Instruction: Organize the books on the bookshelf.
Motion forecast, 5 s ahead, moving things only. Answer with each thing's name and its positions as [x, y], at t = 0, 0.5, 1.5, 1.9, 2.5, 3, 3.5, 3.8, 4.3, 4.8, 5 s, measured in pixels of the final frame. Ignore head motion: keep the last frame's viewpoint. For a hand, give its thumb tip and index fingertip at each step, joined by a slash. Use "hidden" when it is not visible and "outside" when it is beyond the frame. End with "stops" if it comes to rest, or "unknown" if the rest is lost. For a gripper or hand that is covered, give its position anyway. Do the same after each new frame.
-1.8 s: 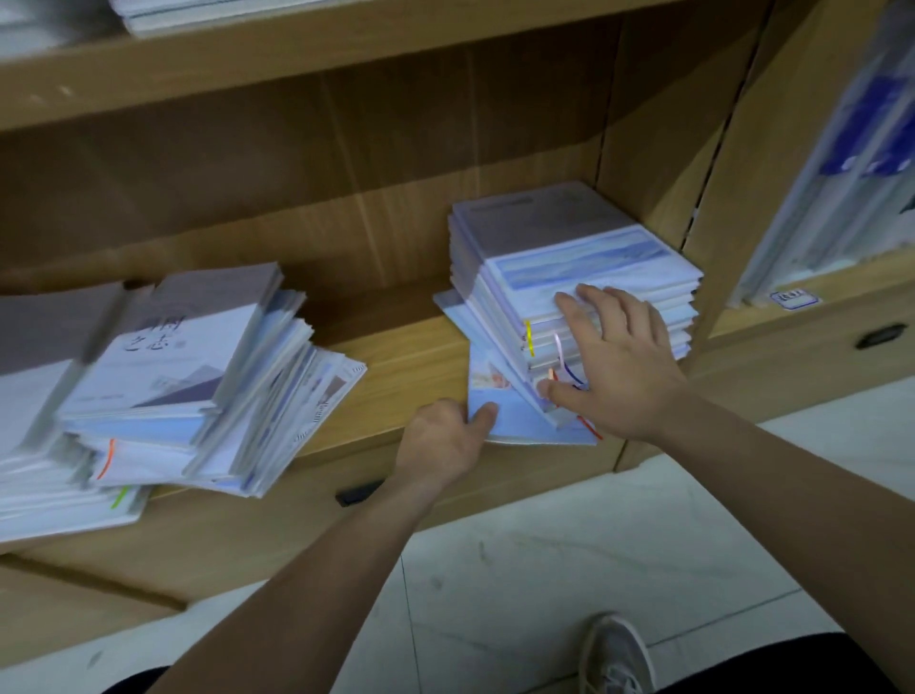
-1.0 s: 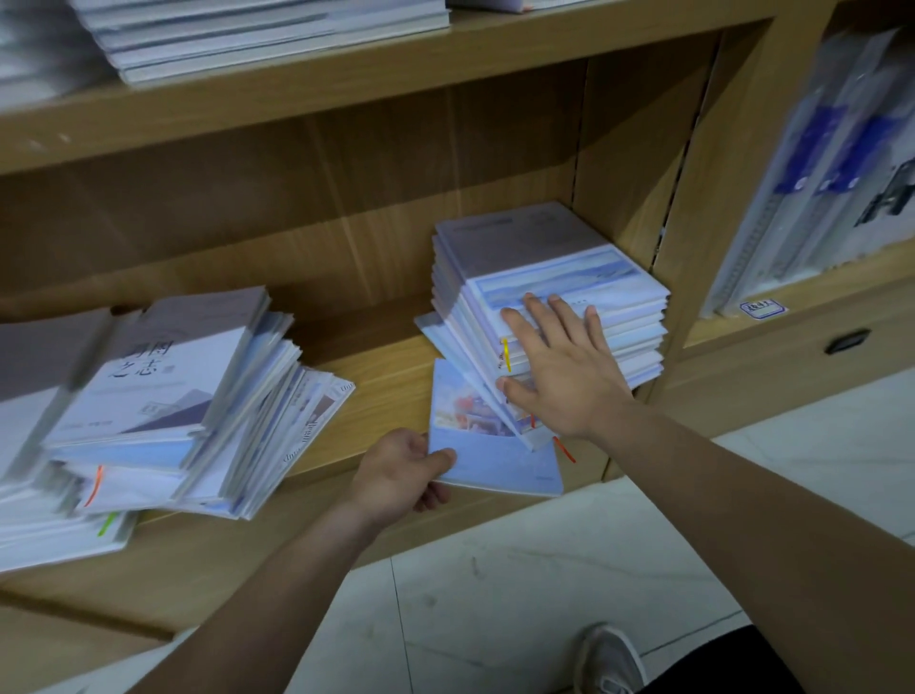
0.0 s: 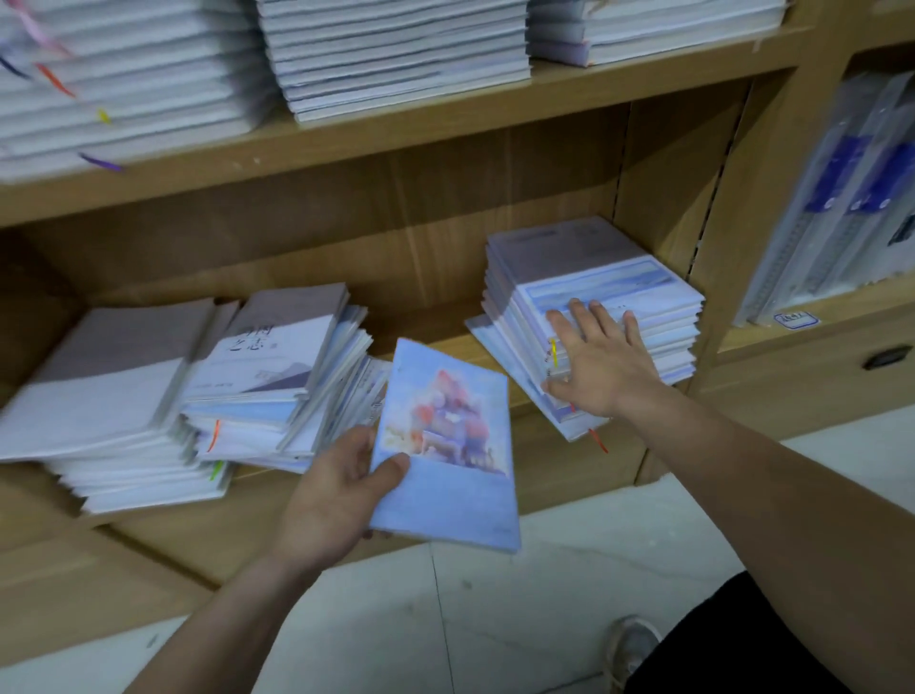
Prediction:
blue notebook with pink illustration: [446, 444] [326, 359] [267, 338] [267, 340] [298, 302] [306, 301] [303, 307] [311, 310] [301, 309] stops
messy stack of small notebooks: [279, 386] [279, 386] [279, 386] [279, 386] [343, 368] [341, 368] [339, 367] [340, 366] [326, 368] stops
left hand: [402, 452]/[396, 460] [254, 397]/[261, 397] [195, 418]/[178, 390] [269, 496]/[251, 470] [351, 459]/[334, 418] [289, 458]/[251, 430] [327, 461]/[322, 435] [325, 450]/[324, 430] [406, 452]/[406, 441] [606, 434]/[549, 374] [588, 433]/[544, 376]
right hand: [542, 375]/[555, 307] [370, 381]/[383, 377] [302, 390]/[340, 344] [342, 475]/[372, 395] [359, 439]/[384, 378] [359, 405]/[395, 337] [366, 403]/[390, 345] [366, 394]/[393, 352] [421, 370]/[435, 335] [639, 383]/[661, 301] [630, 406]/[648, 303]

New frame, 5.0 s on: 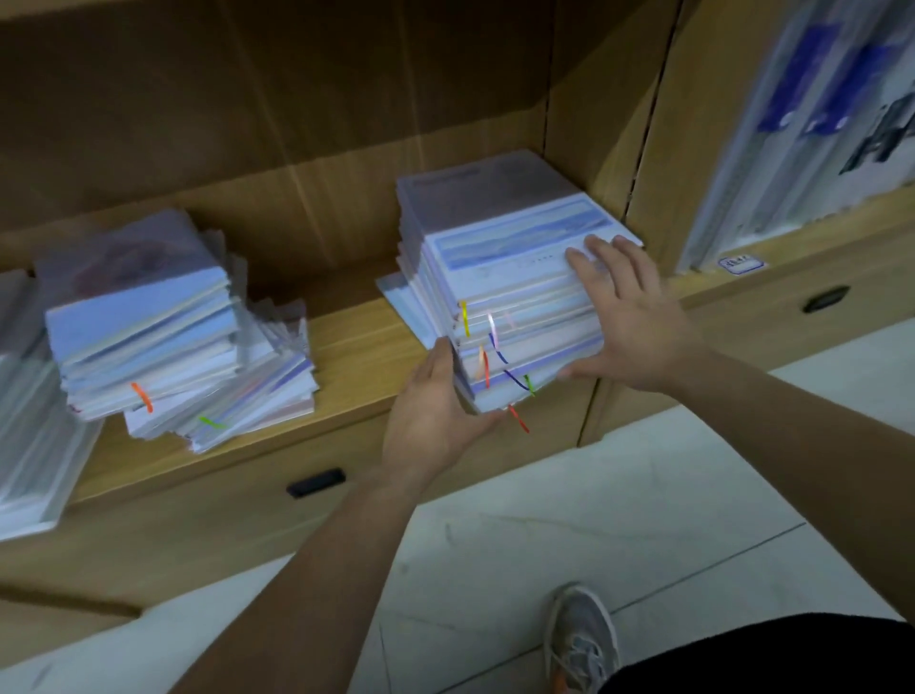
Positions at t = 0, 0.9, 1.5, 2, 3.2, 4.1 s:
stack of blue landscape-cover notebooks: [508, 275] [517, 252] [429, 284] [429, 284] [429, 284] hidden
stack of white notebooks: [31, 415] [31, 415] [31, 415] [31, 415] outside outside
left hand: [509, 412]/[459, 346] [272, 417]/[260, 378] outside outside outside outside
right hand: [557, 377]/[576, 251] [355, 353]/[377, 263] [65, 461]/[85, 417] [0, 545]/[11, 441] [31, 538]/[44, 454] outside

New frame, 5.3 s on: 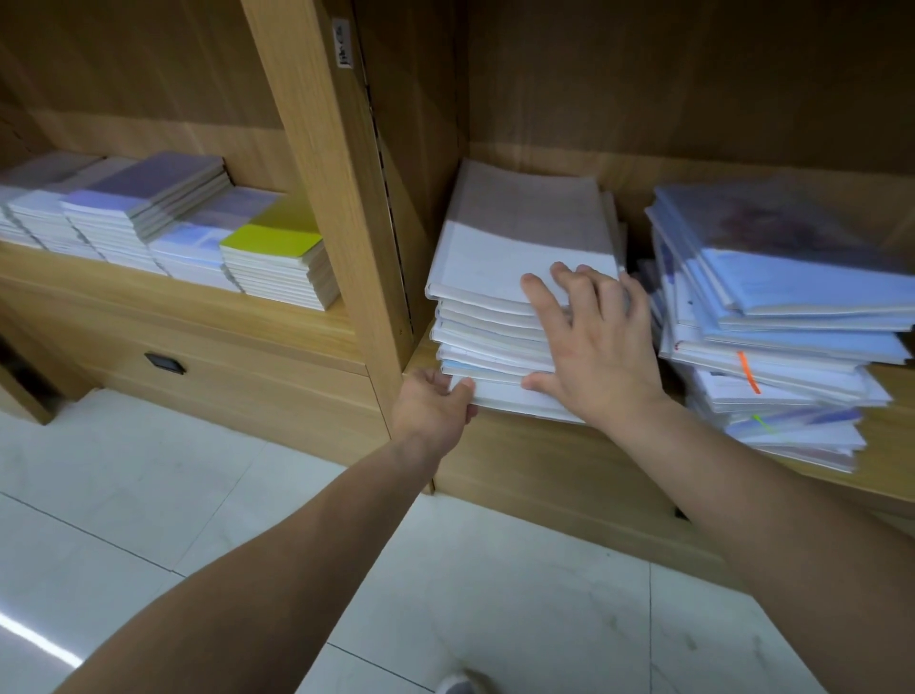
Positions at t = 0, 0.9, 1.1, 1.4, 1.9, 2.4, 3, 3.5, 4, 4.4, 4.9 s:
white notebook with purple band: [515, 405] [522, 407] [522, 414] [523, 415] [526, 432] [526, 437] [508, 460] [491, 505] [410, 406] [520, 258] [533, 269]
left hand: [466, 374]/[450, 377] [476, 389]/[479, 424] [479, 394]/[483, 419] [480, 380]/[476, 403] [470, 426]/[470, 457] [474, 395]/[462, 415] [446, 450]/[427, 475] [413, 515]/[401, 546] [272, 461]/[270, 482] [437, 269]/[440, 301] [495, 312]/[452, 264]
right hand: [530, 384]/[545, 275] [536, 387]/[554, 275] [537, 391]/[551, 279] [535, 390]/[549, 278] [525, 387]/[546, 272] [524, 390]/[543, 275] [520, 391]/[541, 271] [538, 377]/[548, 275] [578, 384]/[555, 385] [622, 332]/[631, 327] [594, 355]/[614, 301]

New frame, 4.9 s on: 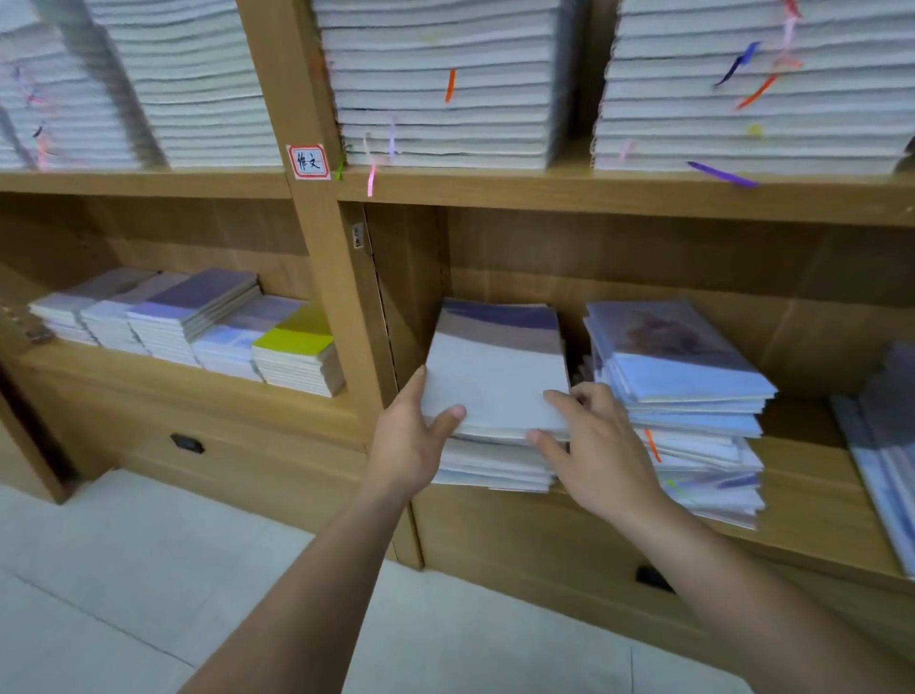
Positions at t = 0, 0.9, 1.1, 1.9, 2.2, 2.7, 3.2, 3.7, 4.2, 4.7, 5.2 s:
white notebook with purple band: [496, 365] [500, 347] [501, 347] [489, 342] [491, 340] [473, 332] [473, 332] [473, 332] [473, 332] hidden hidden
stack of blue landscape-cover notebooks: [886, 451] [886, 451] [886, 451] [886, 451] [886, 451] [886, 451] [886, 451] outside outside outside outside
stack of white notebooks: [493, 458] [493, 423] [495, 423] [478, 412] [478, 405] [465, 399] stops
left hand: [459, 401]/[429, 366] [430, 482]/[418, 435] [428, 470]/[417, 436] [449, 488]/[430, 444] [452, 479]/[427, 435] [591, 531]/[574, 490] outside/[877, 514] outside outside outside outside
right hand: [532, 433]/[549, 392] [524, 490]/[545, 461] [529, 485]/[547, 461] [502, 468]/[530, 446] [499, 459]/[528, 441] [740, 563]/[745, 496] outside outside outside outside outside

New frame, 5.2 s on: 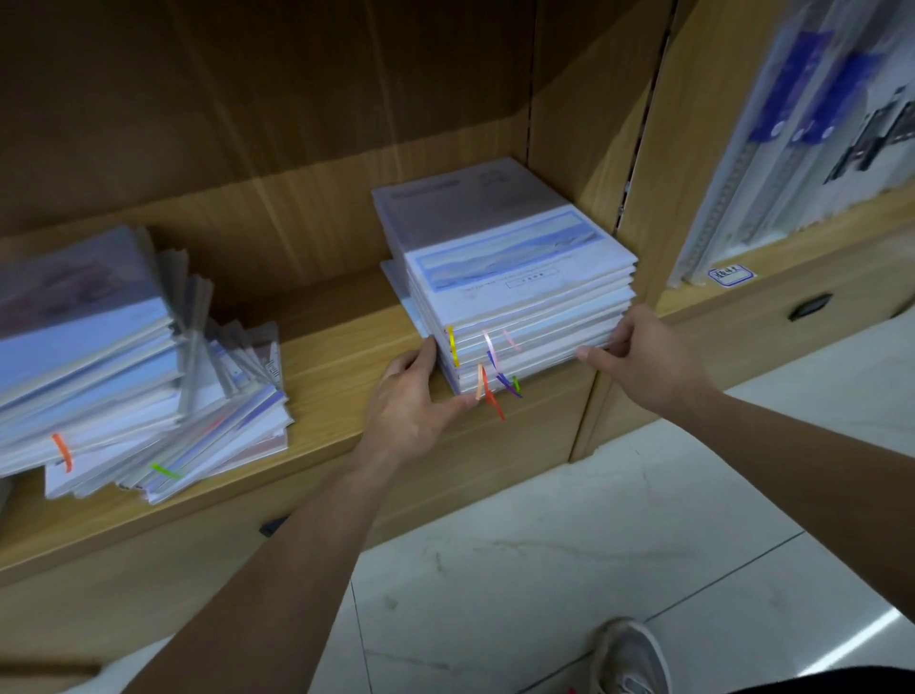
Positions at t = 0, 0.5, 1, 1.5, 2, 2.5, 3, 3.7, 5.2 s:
left hand: [477, 394]/[438, 337] [480, 398]/[438, 331] [473, 397]/[430, 327] [426, 352]/[395, 311] [434, 344]/[415, 297] [483, 366]/[423, 292] [480, 332]/[421, 263] [478, 345]/[445, 292] [483, 380]/[454, 338]
right hand: [580, 350]/[621, 347] [573, 351]/[616, 345] [571, 361]/[599, 360] [486, 299]/[496, 274] [486, 291]/[489, 259] [506, 310]/[498, 269] [532, 309]/[522, 262] [533, 327]/[530, 259] [554, 352]/[598, 256]

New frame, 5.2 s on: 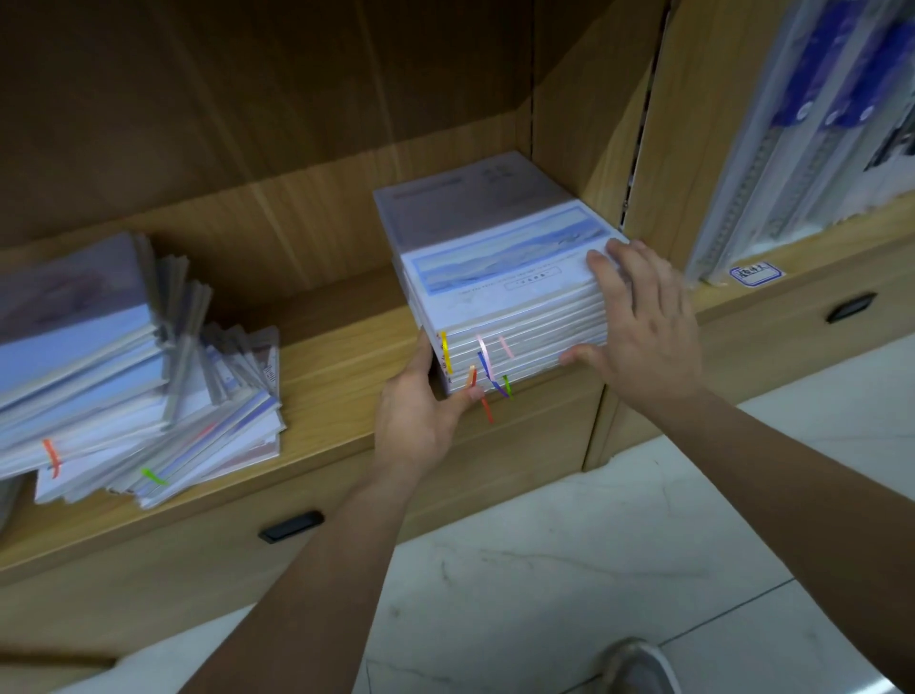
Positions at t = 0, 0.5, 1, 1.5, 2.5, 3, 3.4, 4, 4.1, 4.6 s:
left hand: [478, 388]/[449, 343] [481, 389]/[446, 354] [483, 379]/[448, 356] [488, 374]/[451, 350] [485, 328]/[437, 272] [478, 312]/[416, 267] [486, 358]/[443, 297] [369, 411]/[347, 343] [271, 446]/[255, 370] outside
right hand: [554, 358]/[599, 256] [595, 362]/[645, 320] [602, 340]/[650, 331] [605, 335]/[655, 333] [585, 304]/[641, 292] [584, 283]/[642, 269] [503, 286]/[516, 247] [417, 334]/[442, 296] [363, 353]/[384, 304] [176, 442]/[223, 351]

